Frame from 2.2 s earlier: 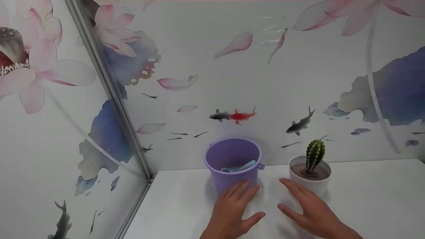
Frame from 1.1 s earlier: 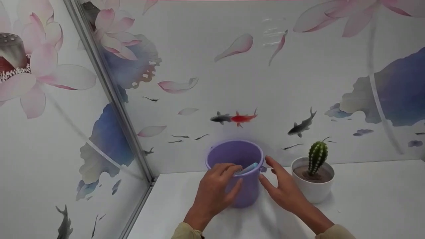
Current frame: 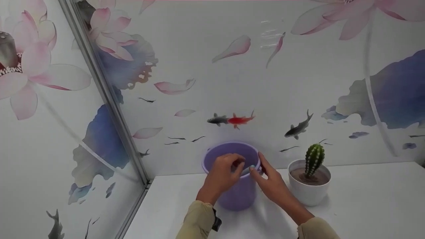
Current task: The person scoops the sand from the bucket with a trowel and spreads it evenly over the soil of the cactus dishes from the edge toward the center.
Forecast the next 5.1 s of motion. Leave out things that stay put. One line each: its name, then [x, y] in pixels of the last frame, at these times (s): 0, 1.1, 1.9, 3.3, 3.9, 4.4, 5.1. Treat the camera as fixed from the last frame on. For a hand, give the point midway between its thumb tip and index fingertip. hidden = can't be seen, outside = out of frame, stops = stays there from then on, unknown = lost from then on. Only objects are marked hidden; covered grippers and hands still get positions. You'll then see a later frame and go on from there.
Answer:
light blue plastic trowel: [244, 171] [251, 168] [228, 162] [223, 164] [221, 168] [219, 167] [211, 160]
left hand: [248, 164] [257, 168] [234, 158] [224, 157] [223, 162] [220, 162] [217, 161]

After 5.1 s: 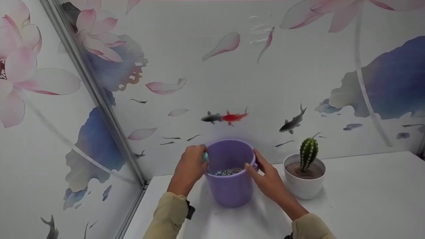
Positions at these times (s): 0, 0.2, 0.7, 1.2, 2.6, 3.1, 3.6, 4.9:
light blue plastic trowel: [206, 159] [207, 157] hidden hidden hidden hidden hidden [228, 165]

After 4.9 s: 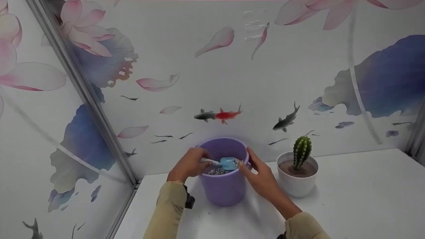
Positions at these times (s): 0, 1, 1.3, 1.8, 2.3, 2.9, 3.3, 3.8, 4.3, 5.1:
light blue plastic trowel: [221, 163] [217, 157] [217, 157] [218, 158] [225, 158] [239, 159] [249, 160] [256, 159] [259, 157] [263, 157]
left hand: [216, 163] [210, 160] [210, 160] [211, 162] [217, 161] [231, 161] [241, 162] [250, 161] [253, 158] [257, 158]

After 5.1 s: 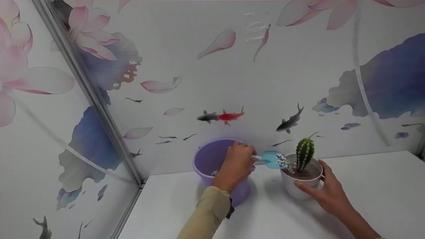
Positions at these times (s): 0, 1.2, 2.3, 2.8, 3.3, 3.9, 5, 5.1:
light blue plastic trowel: [265, 159] [266, 156] [268, 155] [259, 153] [243, 152] [230, 154] [217, 161] [217, 161]
left hand: [259, 160] [259, 155] [258, 155] [251, 155] [234, 155] [221, 159] [209, 164] [209, 164]
right hand: [309, 170] [309, 170] [310, 170] [310, 170] [311, 170] [318, 156] [256, 161] [252, 159]

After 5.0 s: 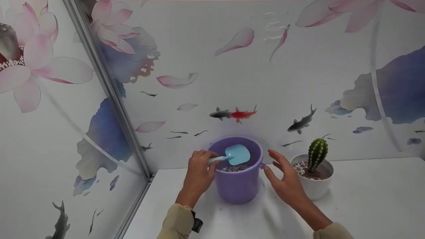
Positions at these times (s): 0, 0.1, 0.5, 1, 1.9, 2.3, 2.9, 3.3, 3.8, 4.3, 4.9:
light blue plastic trowel: [230, 157] [230, 157] [230, 159] [226, 163] hidden hidden hidden hidden hidden [226, 168] [232, 168]
left hand: [222, 160] [222, 160] [222, 161] [220, 162] [223, 158] [224, 159] [223, 159] [225, 163] [225, 165] [229, 169] [231, 167]
right hand: [268, 158] [264, 156] [260, 153] stops

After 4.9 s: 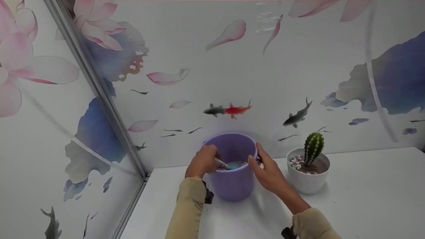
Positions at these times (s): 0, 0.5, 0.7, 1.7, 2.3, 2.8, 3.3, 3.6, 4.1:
light blue plastic trowel: [227, 165] [230, 163] [230, 163] [228, 162] [226, 160] [226, 158] [226, 155] [227, 152] [231, 151]
left hand: [226, 164] [229, 163] [229, 163] [226, 163] [222, 161] [222, 160] [221, 156] [221, 155] [225, 154]
right hand: [256, 150] [256, 150] [256, 150] [256, 149] [256, 150] [256, 150] [255, 150] [255, 150] [264, 159]

